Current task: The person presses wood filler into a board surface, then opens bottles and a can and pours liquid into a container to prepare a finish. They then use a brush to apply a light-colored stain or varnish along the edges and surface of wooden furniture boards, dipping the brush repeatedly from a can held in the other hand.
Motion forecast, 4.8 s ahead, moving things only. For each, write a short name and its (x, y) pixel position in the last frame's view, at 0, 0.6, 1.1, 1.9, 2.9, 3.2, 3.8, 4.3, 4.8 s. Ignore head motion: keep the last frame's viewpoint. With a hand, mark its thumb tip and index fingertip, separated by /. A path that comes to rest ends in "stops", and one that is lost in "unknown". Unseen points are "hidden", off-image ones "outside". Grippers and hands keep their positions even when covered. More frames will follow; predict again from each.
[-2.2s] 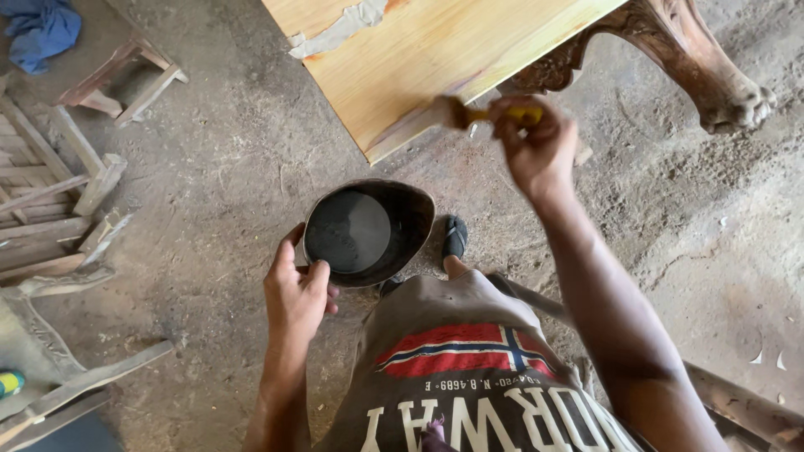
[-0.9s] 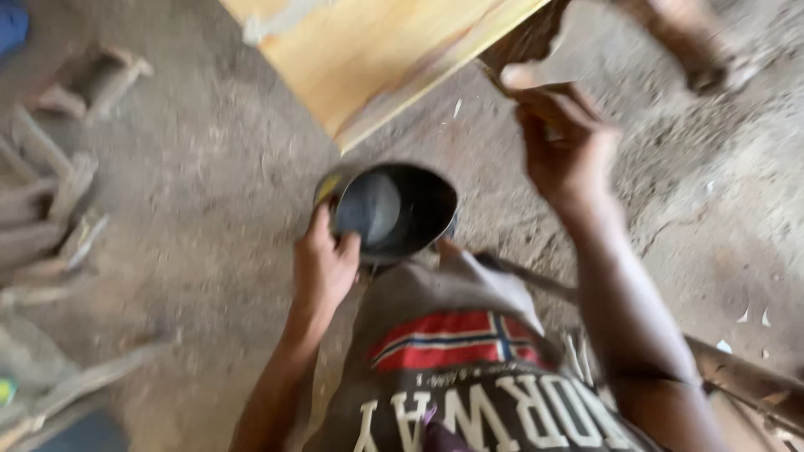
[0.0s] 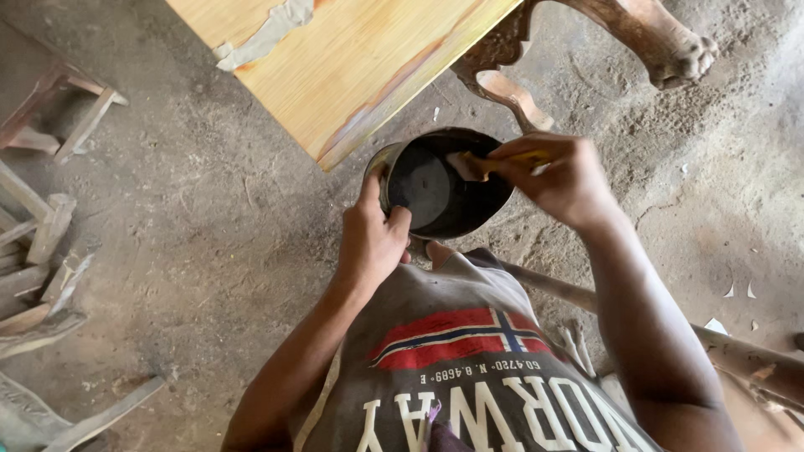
metal can with yellow label: (440, 183) (470, 164) (457, 181) (456, 171) (526, 136) (556, 107) (570, 122) (560, 141) (561, 152)
yellow-handled paintbrush: (498, 163) (578, 9) (590, 6) (553, 67) outside outside outside outside outside
left hand: (400, 210)/(386, 166) (415, 194)/(402, 145) (419, 210)/(395, 170) (421, 200)/(395, 168) (491, 173)/(454, 134) (535, 158)/(488, 119) (582, 186)/(524, 168) (582, 206)/(518, 200) (580, 211)/(519, 206)
right hand: (504, 165)/(497, 157) outside outside (573, 69)/(562, 80) outside outside outside outside outside

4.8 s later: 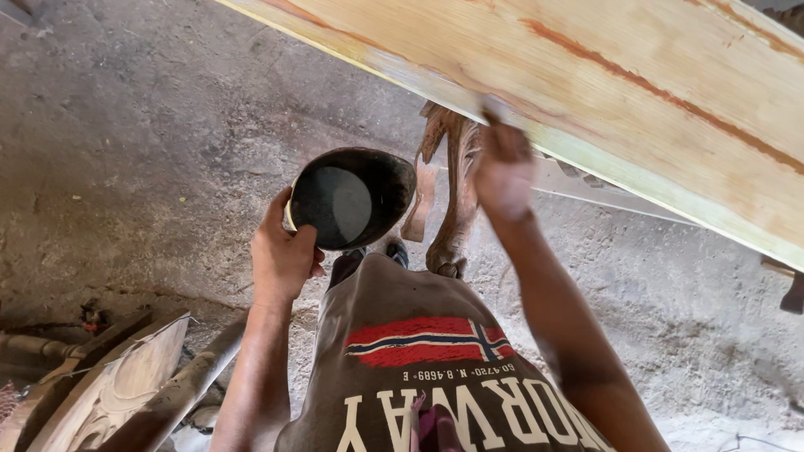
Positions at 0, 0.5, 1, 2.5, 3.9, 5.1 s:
metal can with yellow label: (352, 198) (335, 215) (324, 212) (348, 198) (513, 216) (512, 215)
yellow-handled paintbrush: (498, 126) (355, 78) (368, 96) (532, 166) hidden (615, 186)
left hand: (304, 231)/(292, 188) (293, 252)/(274, 212) (284, 252)/(262, 213) (293, 249)/(271, 192) (494, 226)/(498, 174) (457, 202)/(468, 159)
right hand: (493, 133)/(487, 123) (358, 111)/(348, 91) (373, 110)/(368, 104) (543, 181)/(540, 177) (490, 222)/(486, 219) (631, 194)/(630, 188)

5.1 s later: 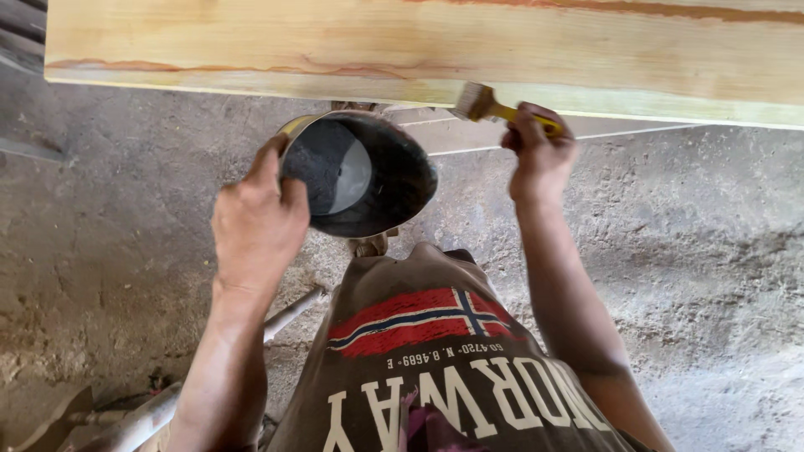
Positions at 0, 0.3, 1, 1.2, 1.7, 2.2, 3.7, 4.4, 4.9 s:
metal can with yellow label: (357, 173) (333, 179) (311, 186) (311, 187) (315, 187) (318, 184) (359, 189) (509, 190) (539, 186)
yellow-handled paintbrush: (505, 112) (540, 111) (482, 98) (535, 101) (554, 120) (487, 135) (633, 110) (616, 161) (600, 210)
left hand: (283, 177)/(282, 135) (251, 197)/(263, 162) (233, 220)/(237, 172) (234, 218)/(235, 169) (236, 216)/(236, 166) (239, 210)/(243, 160) (274, 201)/(284, 151) (493, 197)/(500, 148) (489, 178)/(490, 141)
right hand: (523, 113)/(521, 108) (559, 110)/(556, 104) (488, 91)/(482, 91) (544, 92)/(538, 96) (553, 126)/(546, 126) (508, 142)/(498, 151) (658, 104)/(647, 108) (500, 229)/(500, 229) (615, 211)/(607, 200)

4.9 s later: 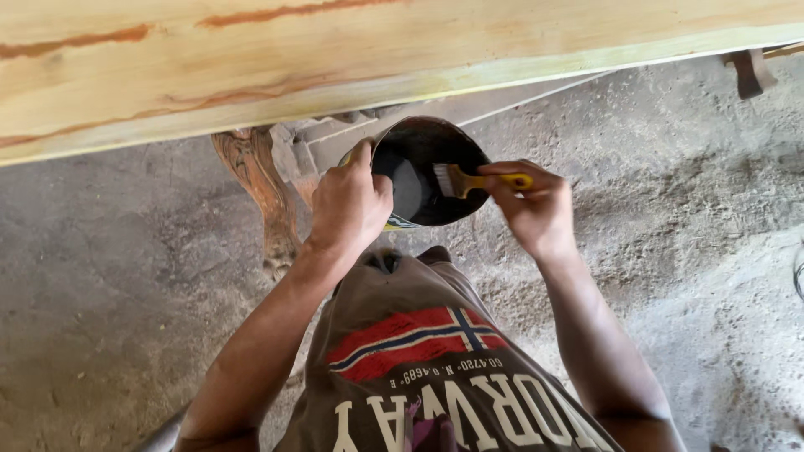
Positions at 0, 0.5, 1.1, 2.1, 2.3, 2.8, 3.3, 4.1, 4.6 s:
metal can with yellow label: (425, 172) (423, 146) (390, 169) (368, 177) (373, 177) (363, 180) (353, 184) (399, 176) (469, 163)
yellow-handled paintbrush: (481, 181) (547, 139) (548, 84) (555, 92) (459, 120) (445, 121) (429, 112) (652, 64) (619, 114)
left hand: (376, 175)/(368, 140) (366, 154)/(355, 121) (342, 203)/(333, 166) (317, 209)/(310, 174) (321, 204)/(314, 169) (314, 205)/(306, 171) (298, 213)/(289, 176) (345, 195)/(335, 158) (424, 169)/(417, 137)
right hand: (493, 179)/(485, 170) (578, 141)/(570, 136) (565, 82)/(559, 80) (559, 93)/(549, 91) (471, 126)/(467, 129) (451, 129)/(445, 128) (444, 111)/(439, 121) (656, 45)/(645, 69) (622, 109)/(621, 106)

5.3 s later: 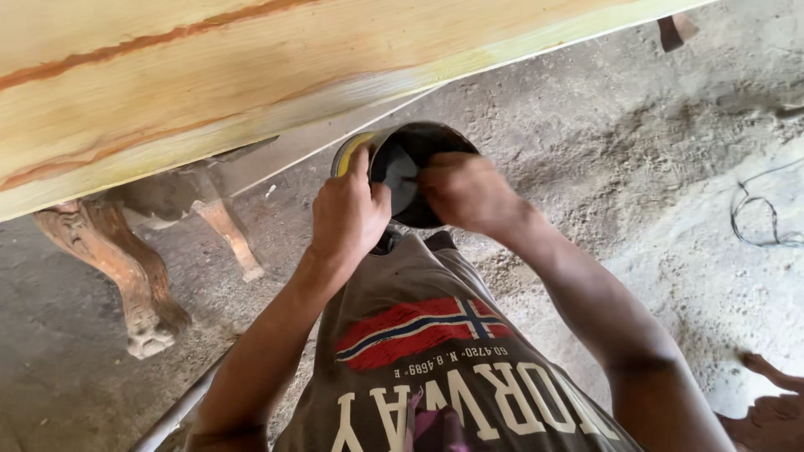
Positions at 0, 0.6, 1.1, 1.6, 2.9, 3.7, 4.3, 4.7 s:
metal can with yellow label: (408, 173) (429, 142) (419, 148) (390, 167) (394, 176) (438, 154) (493, 151) (527, 147)
yellow-handled paintbrush: (421, 181) (558, 140) (519, 66) (519, 64) (520, 74) (689, 32) (710, 8) (665, 115)
left hand: (377, 183)/(365, 142) (372, 157)/(366, 117) (367, 176)/(355, 135) (344, 201)/(330, 162) (348, 205)/(330, 163) (392, 175)/(383, 135) (450, 166)/(437, 129) (489, 159)/(479, 122)
right hand: (433, 191)/(423, 187) (587, 139)/(579, 133) (545, 67)/(539, 62) (527, 67)/(518, 55) (529, 75)/(524, 81) (695, 27)/(687, 26) outside/(701, 9) (673, 111)/(668, 119)

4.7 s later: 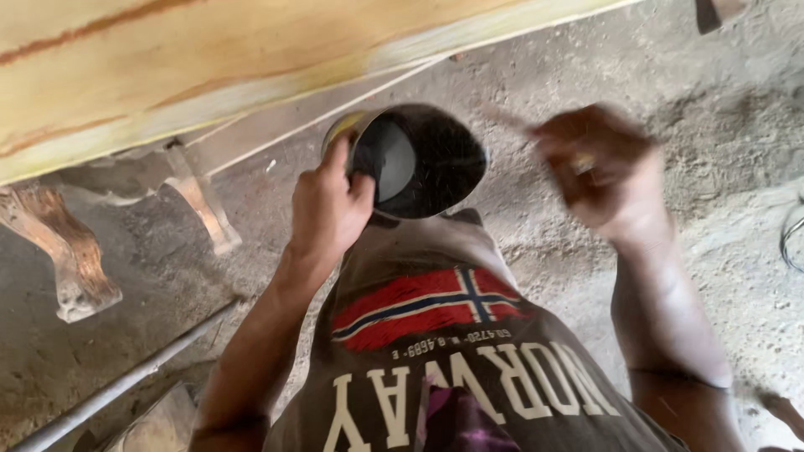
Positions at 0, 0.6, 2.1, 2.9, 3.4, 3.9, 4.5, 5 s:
metal can with yellow label: (408, 161) (454, 151) (511, 135) (610, 101) (708, 77) (672, 82) (683, 77) (767, 45)
yellow-handled paintbrush: (543, 139) (470, 151) (594, 18) outside outside (775, 6) (758, 85) (773, 55)
left hand: (362, 172)/(352, 132) (420, 153)/(413, 110) (463, 160)/(452, 120) (570, 130)/(553, 90) (660, 96)/(649, 49) (609, 107)/(613, 50) (639, 105)/(650, 34) (722, 55)/outside
right hand: (551, 136)/(545, 144) (489, 158)/(482, 151) (607, 34)/(600, 29) outside/(733, 4) outside (774, 24)/(782, 9) outside/(789, 93) (791, 75)/(780, 64)

